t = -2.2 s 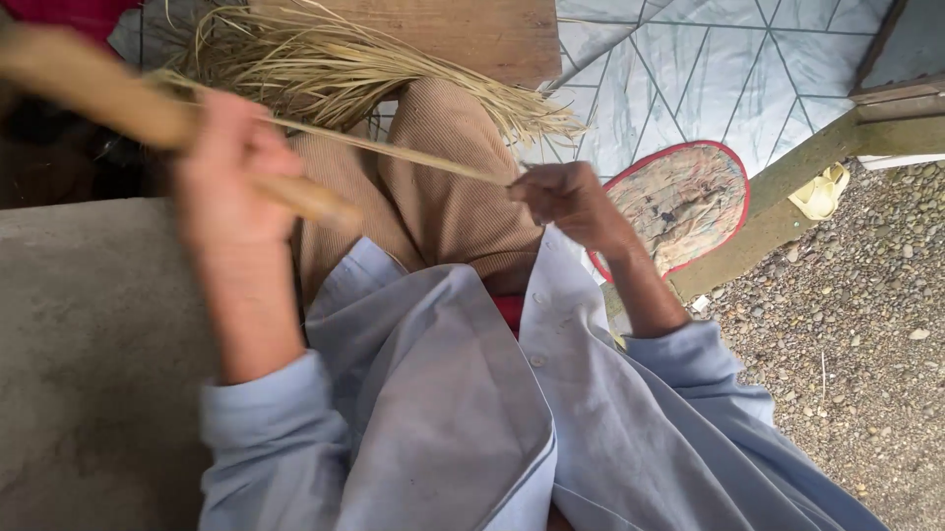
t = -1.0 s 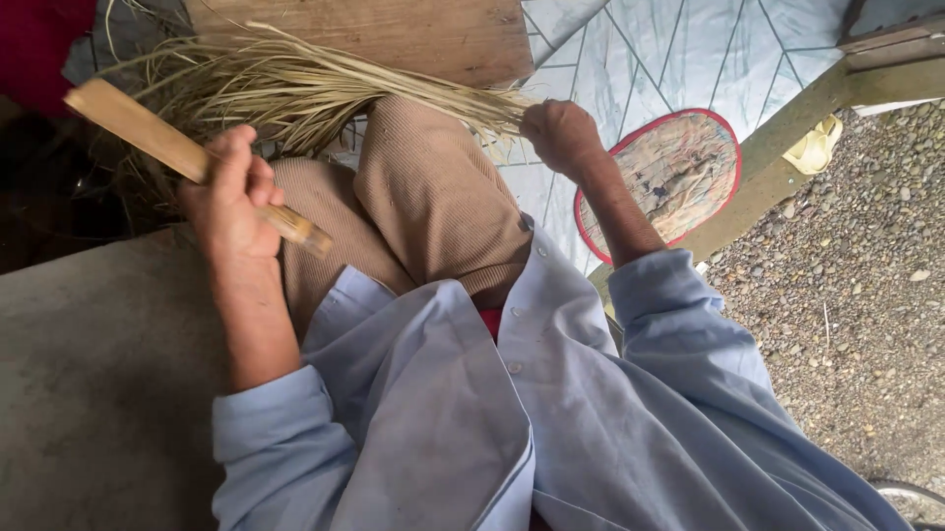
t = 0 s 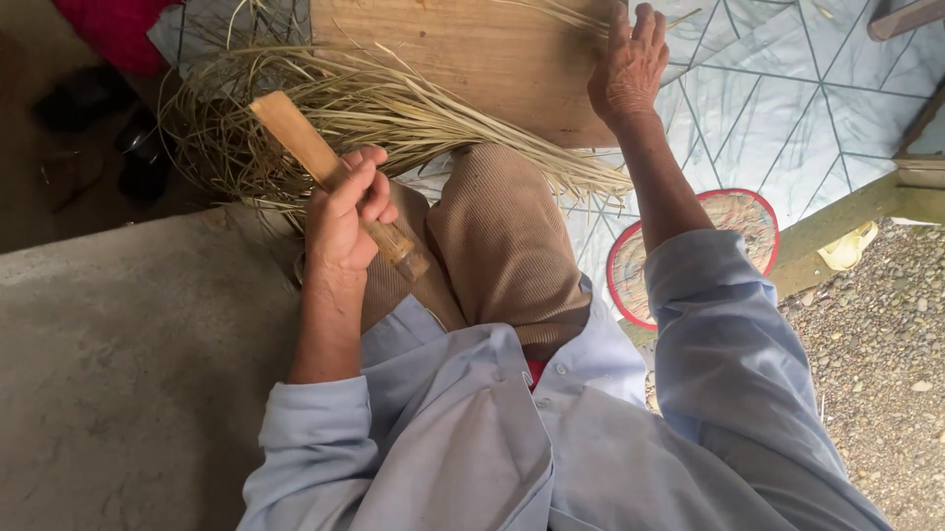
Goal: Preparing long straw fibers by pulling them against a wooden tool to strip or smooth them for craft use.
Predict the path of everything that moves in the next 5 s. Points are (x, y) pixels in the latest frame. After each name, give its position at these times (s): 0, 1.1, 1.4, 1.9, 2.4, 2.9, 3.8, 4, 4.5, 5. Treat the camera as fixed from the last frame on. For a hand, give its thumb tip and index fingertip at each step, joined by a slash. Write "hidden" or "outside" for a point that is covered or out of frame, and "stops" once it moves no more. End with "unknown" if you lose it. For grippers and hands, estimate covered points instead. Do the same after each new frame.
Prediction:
flat wooden scraping stick: (340, 183) (333, 183) (179, 186) outside (315, 220) (519, 230) (432, 115) (347, 94) (577, 263) (573, 249)
small bunch of straw fibers: (569, 15) (417, 185) (390, 177) (339, 152) (446, 188) (405, 218) (501, 255) (464, 248) (460, 243) (457, 227)
left hand: (376, 167)/(384, 161) (368, 156)/(390, 164) (210, 145)/(239, 153) outside (378, 225)/(390, 214) (535, 241)/(507, 250) (448, 117)/(434, 145) (369, 86)/(354, 115) (599, 286)/(559, 287) (593, 259)/(556, 262)
right hand: (617, 69)/(620, 7) (571, 239)/(562, 238) (634, 207)/(654, 240) (684, 217)/(670, 225) (512, 256)/(528, 274) (514, 272)/(521, 288) (633, 422)/(631, 443) (664, 438)/(659, 452) (557, 283)/(568, 290) (562, 283)/(560, 295)

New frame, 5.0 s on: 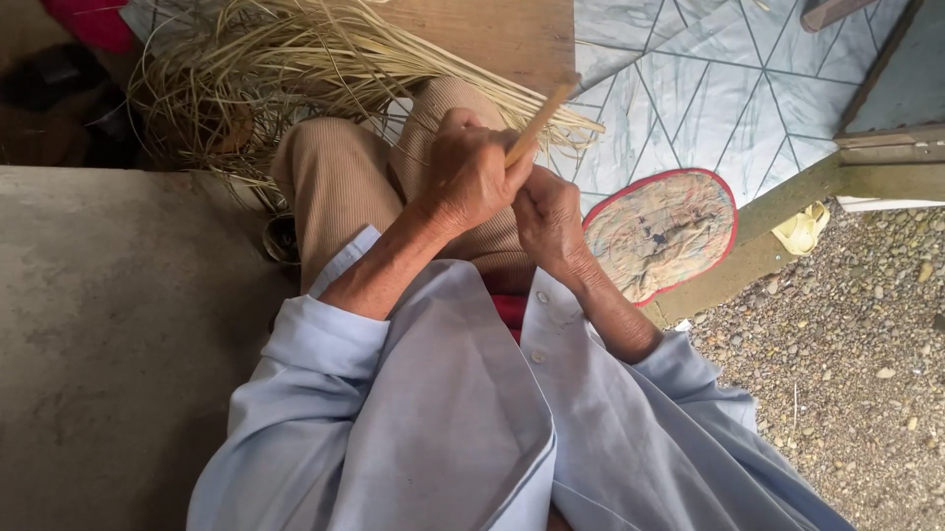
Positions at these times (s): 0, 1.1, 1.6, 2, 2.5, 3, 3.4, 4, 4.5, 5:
flat wooden scraping stick: (523, 145) (300, 99) (504, 228) (487, 95) (349, 17) (434, 70) (571, 173) (390, 62) (468, 176) (402, 89)
small bunch of straw fibers: (413, 125) (472, 113) (415, 148) (519, 186) (450, 149) (489, 168) (465, 149) (487, 203) (523, 187) (470, 180)
left hand: (540, 151)/(508, 162) (323, 84)/(321, 120) (544, 217)/(541, 192) (510, 86)/(500, 121) outside/(371, 30) (458, 70)/(429, 111) (584, 184)/(553, 197) (409, 59)/(401, 97) (502, 183)/(486, 143) (427, 78)/(420, 110)
right hand: (516, 185)/(514, 199) (556, 199)/(540, 218) (536, 198)/(525, 216) (522, 213)/(533, 251) (579, 310)/(599, 351) (550, 243)/(548, 261) (549, 230)/(560, 260) (639, 384)/(623, 384) (543, 200)/(541, 221) (495, 243)/(503, 272)

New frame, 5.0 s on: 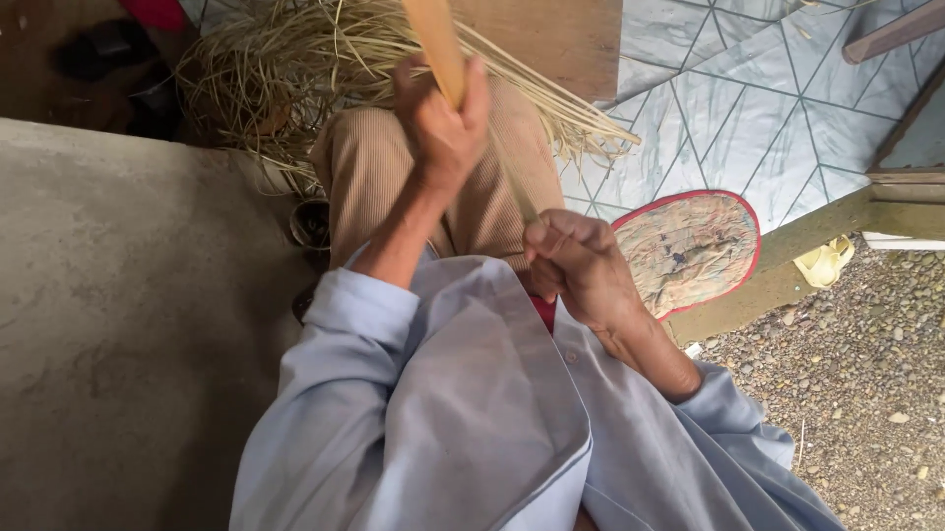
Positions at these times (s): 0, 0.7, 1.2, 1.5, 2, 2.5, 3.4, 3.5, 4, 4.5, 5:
flat wooden scraping stick: (449, 77) (563, 149) (564, 120) (443, 62) (529, 191) (419, 75) (575, 188) (574, 179) (524, 89) (518, 115) (551, 154)
small bunch of straw fibers: (509, 170) (550, 218) (555, 217) (509, 209) (445, 136) (486, 172) (461, 143) (463, 142) (563, 234) (565, 193) (440, 165)
left hand: (476, 67)/(464, 99) (577, 168)/(523, 186) (583, 139)/(545, 164) (463, 55)/(451, 97) (551, 185)/(552, 164) (447, 62)/(433, 93) (581, 199)/(553, 212) (586, 191)/(552, 200) (539, 91)/(521, 126) (534, 122)/(512, 156) (559, 167)/(530, 180)
right hand: (531, 232)/(536, 262) (565, 237)/(578, 261) (560, 249)/(560, 274) (603, 348)/(589, 351) (572, 205)/(573, 221) (522, 240)/(527, 266) (549, 232)/(555, 259) (552, 234)/(561, 265) (640, 391)/(623, 391) (625, 199)/(616, 156) (533, 206)/(534, 223)

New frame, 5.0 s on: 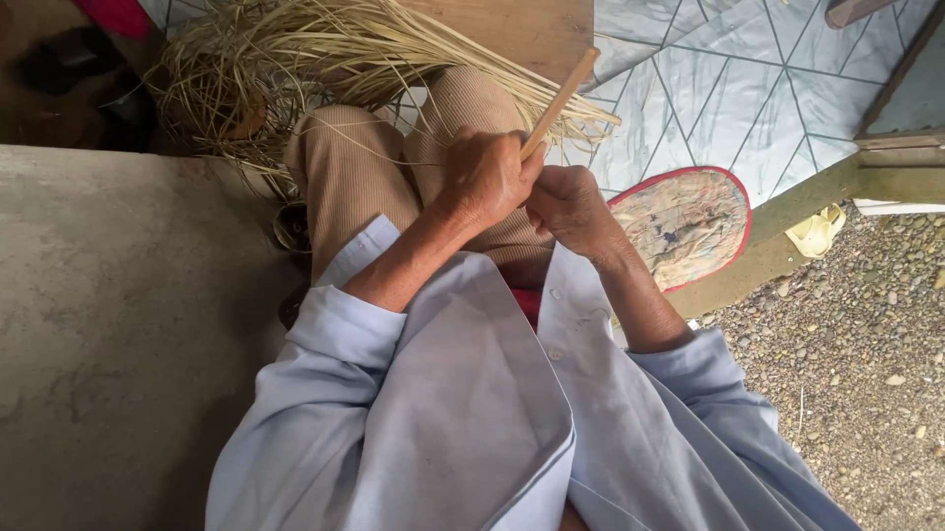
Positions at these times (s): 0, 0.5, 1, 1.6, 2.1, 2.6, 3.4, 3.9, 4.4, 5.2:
flat wooden scraping stick: (534, 137) (253, 32) (525, 157) (451, 87) (292, 38) (559, 178) (437, 74) (352, 53) (491, 169) (380, 58)
small bunch of straw fibers: (421, 155) (399, 121) (417, 147) (485, 177) (421, 164) (442, 149) (492, 184) (482, 161) (403, 153) (468, 173)
left hand: (543, 151)/(515, 165) (285, 34)/(262, 53) (539, 165)/(508, 181) (462, 88)/(441, 123) (315, 40)/(294, 71) (569, 198)/(537, 210) (452, 81)/(434, 108) (375, 69)/(358, 80) (533, 163)/(505, 161) (419, 68)/(398, 81)
right hand: (519, 192)/(521, 209) (544, 209)/(540, 221) (515, 200)/(514, 215) (539, 235)/(542, 262) (577, 264)/(578, 288) (538, 230)/(544, 253) (587, 269)/(585, 291) (591, 232)/(581, 249) (550, 211)/(555, 235) (545, 248)/(562, 269)

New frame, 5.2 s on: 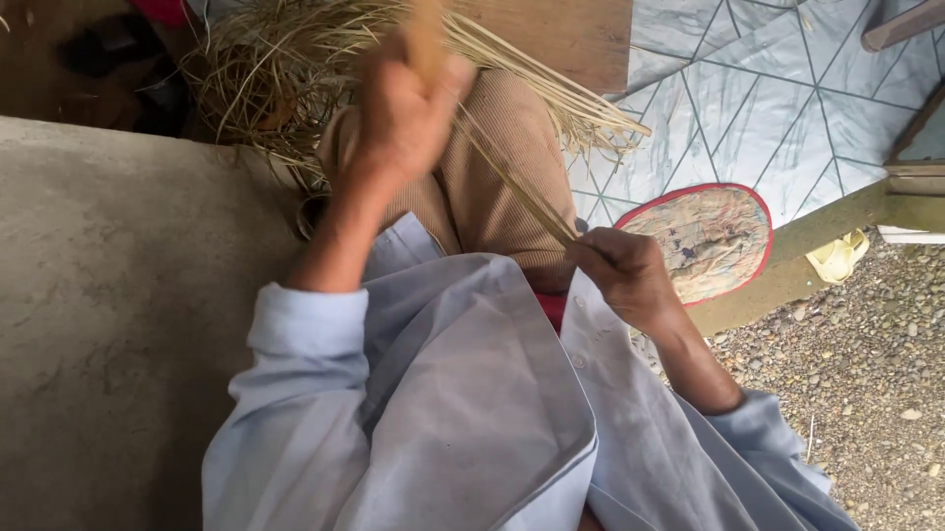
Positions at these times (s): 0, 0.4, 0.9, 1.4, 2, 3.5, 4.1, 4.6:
flat wooden scraping stick: (425, 52) (611, 180) (484, 76) (442, 85) (456, 78) (488, 90) (510, 139) (524, 143)
small bunch of straw fibers: (502, 170) (476, 148) (540, 194) (516, 174) (533, 187) (550, 208) (523, 209) (528, 204)
left hand: (462, 63)/(440, 75) (609, 203)/(579, 213) (493, 90)/(476, 114) (469, 80)/(448, 105) (479, 66)/(465, 102) (500, 110)/(480, 130) (526, 147)/(499, 180) (529, 150)/(500, 177)
right hand: (573, 249)/(589, 271) (577, 244)/(577, 262) (646, 302)/(637, 308) (630, 235)/(617, 252) (588, 253)/(579, 267) (668, 308)/(654, 317) (603, 214)/(596, 190) (539, 212)/(537, 233)

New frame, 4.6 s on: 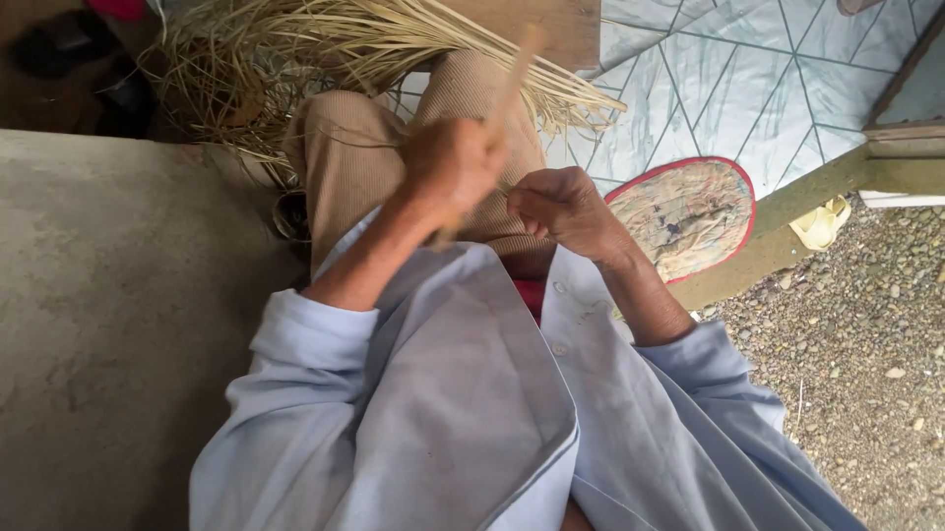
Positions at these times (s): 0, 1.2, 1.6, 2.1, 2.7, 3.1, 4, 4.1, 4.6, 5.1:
flat wooden scraping stick: (495, 125) (477, 109) (364, 47) (507, 186) (368, 56) (264, 17) (407, 55) (345, 30) (550, 221) (363, 53)
small bunch of straw fibers: (502, 189) (493, 183) (447, 158) (413, 125) (459, 152) (408, 151) (469, 168) (446, 162) (428, 142) (464, 159)
left hand: (500, 132)/(473, 163) (489, 125)/(462, 147) (383, 52)/(369, 91) (538, 188)/(519, 166) (387, 34)/(383, 62) outside/(279, 46) (418, 56)/(406, 94) (365, 34)/(353, 74) (573, 215)/(574, 189) (381, 34)/(381, 71)
right hand: (513, 197)/(513, 218) (514, 212)/(521, 232) (566, 252)/(570, 272) (563, 202)/(567, 217) (544, 240)/(540, 260) (555, 254)/(554, 274) (575, 264)/(573, 277) (589, 271)/(582, 284) (575, 214)/(590, 219) (546, 248)/(546, 270)

